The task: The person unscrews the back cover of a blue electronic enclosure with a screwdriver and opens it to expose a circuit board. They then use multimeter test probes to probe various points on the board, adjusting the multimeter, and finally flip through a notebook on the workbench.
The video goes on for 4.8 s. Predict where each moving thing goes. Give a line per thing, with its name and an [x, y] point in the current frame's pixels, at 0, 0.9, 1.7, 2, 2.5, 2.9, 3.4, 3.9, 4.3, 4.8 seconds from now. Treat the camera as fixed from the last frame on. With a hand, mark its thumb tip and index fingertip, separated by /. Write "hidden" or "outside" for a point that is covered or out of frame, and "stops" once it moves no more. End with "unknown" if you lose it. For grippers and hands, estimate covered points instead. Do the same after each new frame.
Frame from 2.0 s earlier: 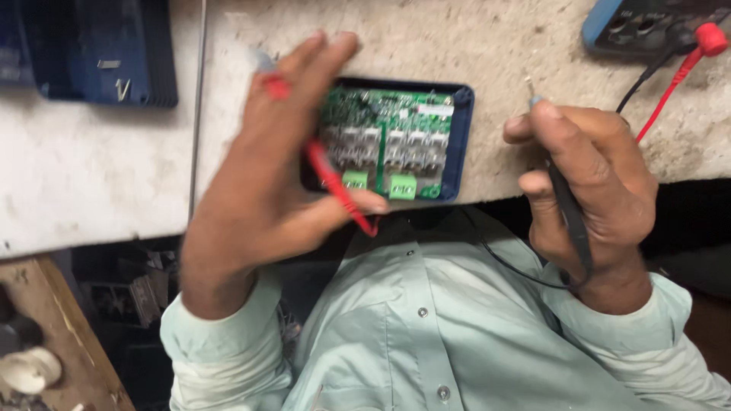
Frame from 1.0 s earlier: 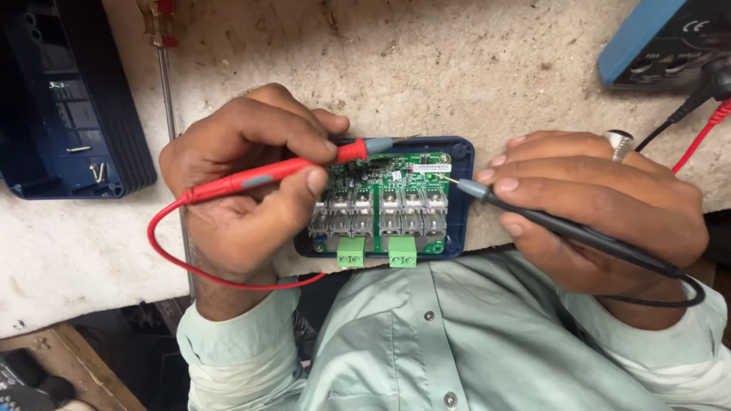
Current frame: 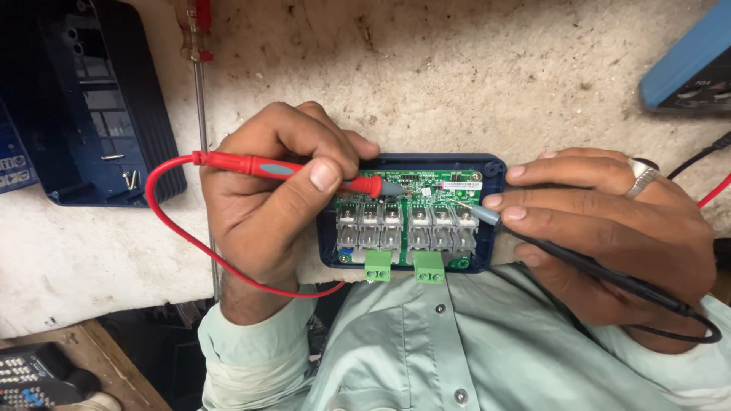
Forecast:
red multimeter probe: [303, 175] [327, 168] stops
left hand: [331, 164]/[340, 179] [356, 161]/[359, 161] [370, 165]/[369, 168] [366, 162]/[366, 165] [366, 159]/[367, 162] [368, 163]/[368, 166] [369, 164]/[369, 168] [367, 162]/[368, 166] [366, 162]/[365, 166] [363, 168]/[364, 172]

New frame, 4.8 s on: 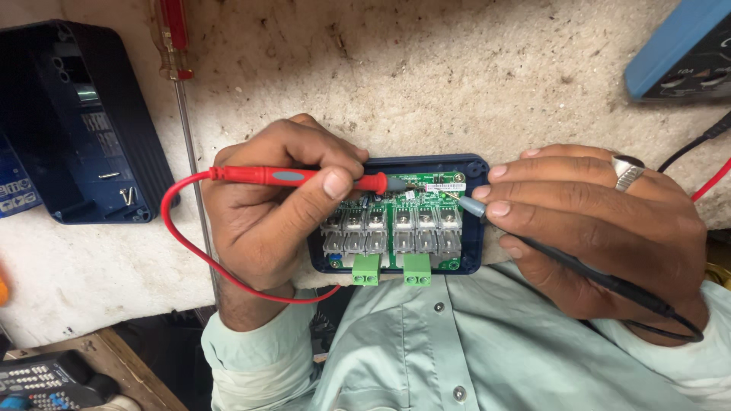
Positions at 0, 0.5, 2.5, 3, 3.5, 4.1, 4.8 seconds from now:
red multimeter probe: [310, 179] [281, 168] [232, 281] [229, 281] stops
black multimeter probe: [562, 257] [568, 258] [246, 224] [243, 223] stops
left hand: [340, 177]/[343, 181] [300, 172]/[320, 152] [286, 256]/[212, 227] [284, 257]/[215, 228] [282, 257]/[214, 221] stops
right hand: [495, 240]/[495, 210] [508, 234]/[515, 209] outside unknown

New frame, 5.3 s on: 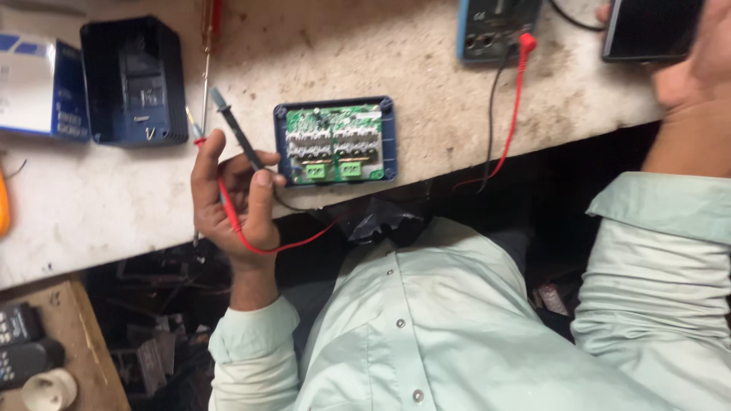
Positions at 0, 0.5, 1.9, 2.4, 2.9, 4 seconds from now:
blue enclosure half with green circuit board: [335, 142] [335, 142] [335, 142] [335, 142] [335, 136] [317, 122]
red multimeter probe: [220, 188] [240, 205] hidden [103, 256] [241, 60] [289, 35]
black multimeter probe: [239, 135] [262, 142] [438, 94] [441, 106] [421, 98] hidden
left hand: [263, 171]/[215, 133] [298, 183]/[272, 181] [55, 189]/[118, 185] outside/[39, 250] [207, 48]/[223, 58] [322, 95]/[328, 41]
right hand: outside [597, 61]/[615, 13] [417, 105]/[421, 62] [417, 113]/[418, 76] [368, 165]/[388, 86] unknown

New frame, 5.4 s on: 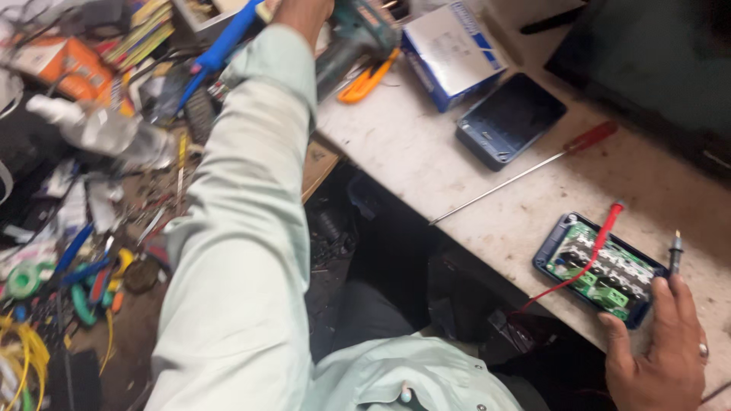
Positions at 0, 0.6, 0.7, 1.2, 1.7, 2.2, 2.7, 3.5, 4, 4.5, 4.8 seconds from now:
notebook with dark brown and yellow cover: hidden hidden hidden [448, 85] [535, 163] [456, 137] [434, 142] [400, 137] [400, 137] [395, 139] [401, 141]
left hand: [308, 10]/[291, 19] outside unknown
right hand: [600, 313]/[659, 288] [594, 307]/[665, 277] [601, 303]/[670, 273] [610, 302]/[702, 281] [495, 355]/[532, 297] [529, 372]/[549, 339] outside/[554, 373] outside/[683, 404] [704, 345]/[716, 336] [670, 336]/[694, 322] [667, 338]/[690, 322]

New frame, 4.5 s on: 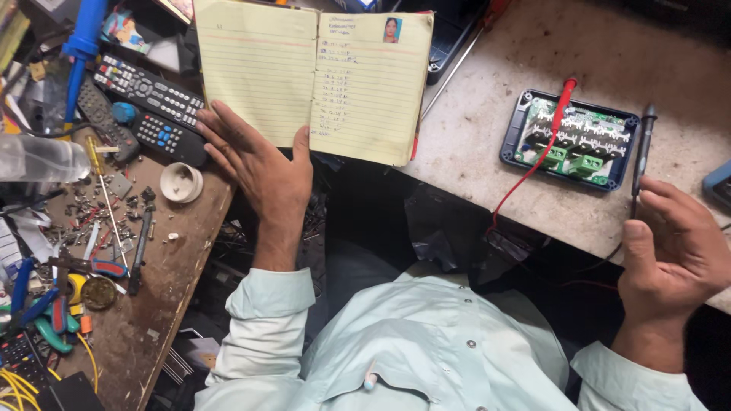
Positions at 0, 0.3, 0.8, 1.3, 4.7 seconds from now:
left hand: [310, 129]/[211, 105] [306, 133]/[207, 105] [268, 157]/[212, 138] [310, 159]/[261, 134] unknown
right hand: [629, 216]/[654, 195] [627, 218]/[651, 195] [630, 221]/[656, 200] [627, 222]/[653, 199] [617, 221]/[635, 205]

